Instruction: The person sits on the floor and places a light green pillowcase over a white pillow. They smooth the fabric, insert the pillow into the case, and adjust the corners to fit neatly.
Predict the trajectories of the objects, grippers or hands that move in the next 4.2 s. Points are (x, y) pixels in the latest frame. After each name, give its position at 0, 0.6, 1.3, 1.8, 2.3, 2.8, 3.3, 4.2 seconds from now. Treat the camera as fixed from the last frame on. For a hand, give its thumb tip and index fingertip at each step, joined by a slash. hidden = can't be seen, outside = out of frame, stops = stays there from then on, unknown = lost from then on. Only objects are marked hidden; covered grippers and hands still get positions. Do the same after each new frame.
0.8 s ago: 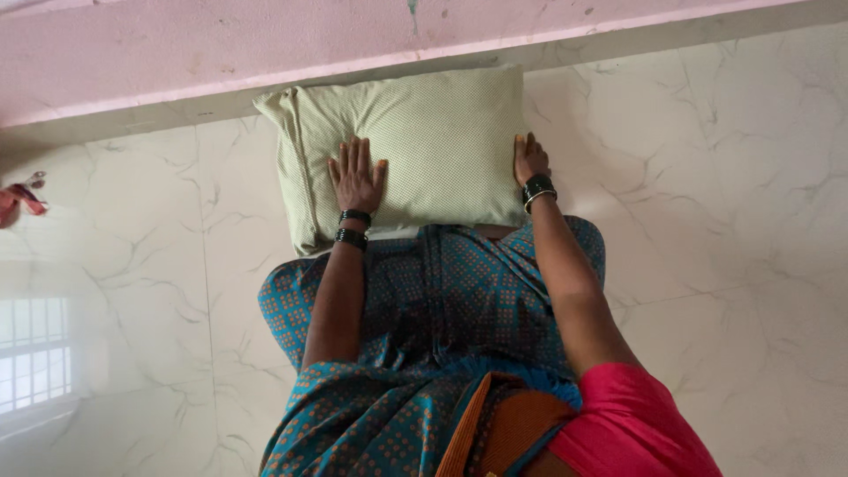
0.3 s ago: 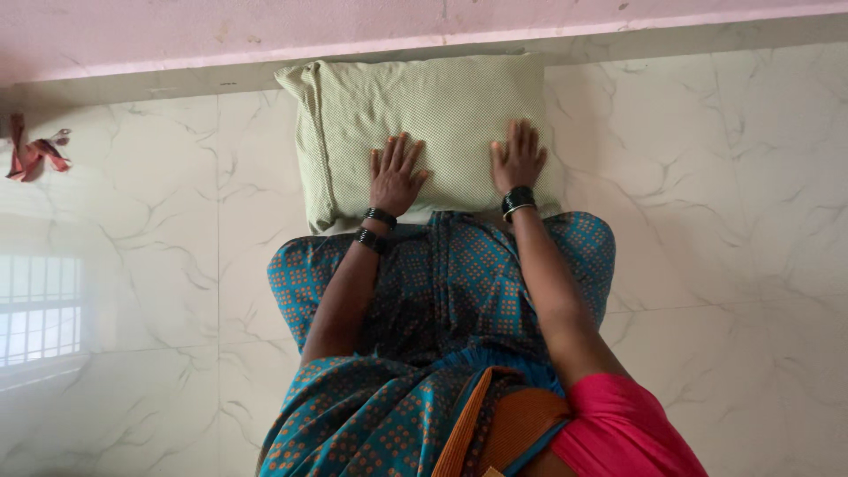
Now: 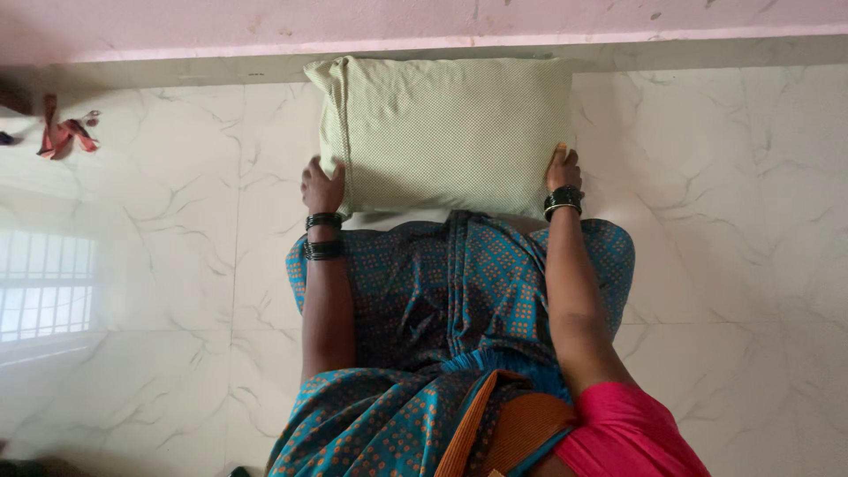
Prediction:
pillow in light green pillowcase: (447, 135) (478, 182) (462, 140) stops
left hand: (341, 162)/(326, 149) (288, 173)/(305, 153) (363, 157)/(335, 147) (412, 148)/(398, 120) (420, 153)/(406, 127) (416, 154)/(399, 128) (419, 160)/(398, 133) (421, 151)/(408, 125)
right hand: (562, 140)/(575, 146) (640, 141)/(629, 121) (559, 170)/(573, 162) (428, 166)/(435, 139) (531, 120)/(556, 103) (439, 151)/(459, 122) (529, 160)/(561, 153) (506, 100)/(523, 84)

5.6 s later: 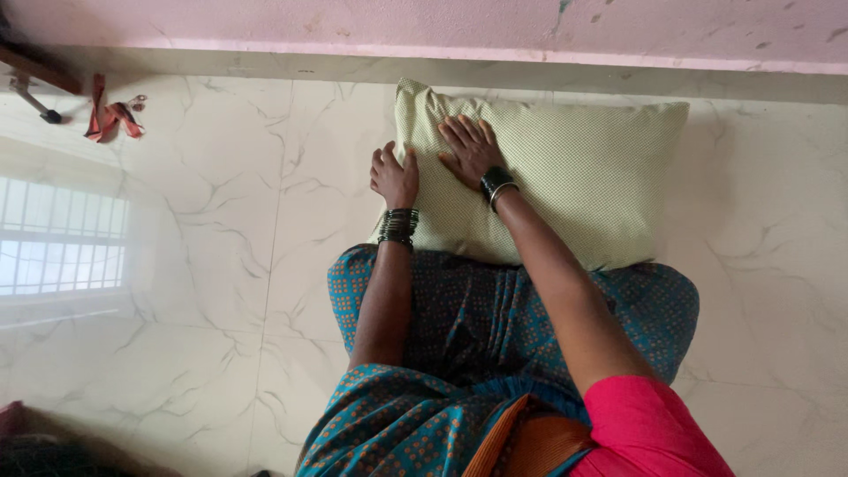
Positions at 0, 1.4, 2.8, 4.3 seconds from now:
pillow in light green pillowcase: (530, 180) (530, 180) (530, 180) (586, 181)
left hand: (412, 152)/(392, 143) (457, 162)/(440, 136) (473, 167)/(463, 139) (457, 157)/(450, 151)
right hand: (441, 155)/(444, 123) (537, 130)/(554, 105) (618, 157)/(648, 141) (695, 196)/(686, 184)

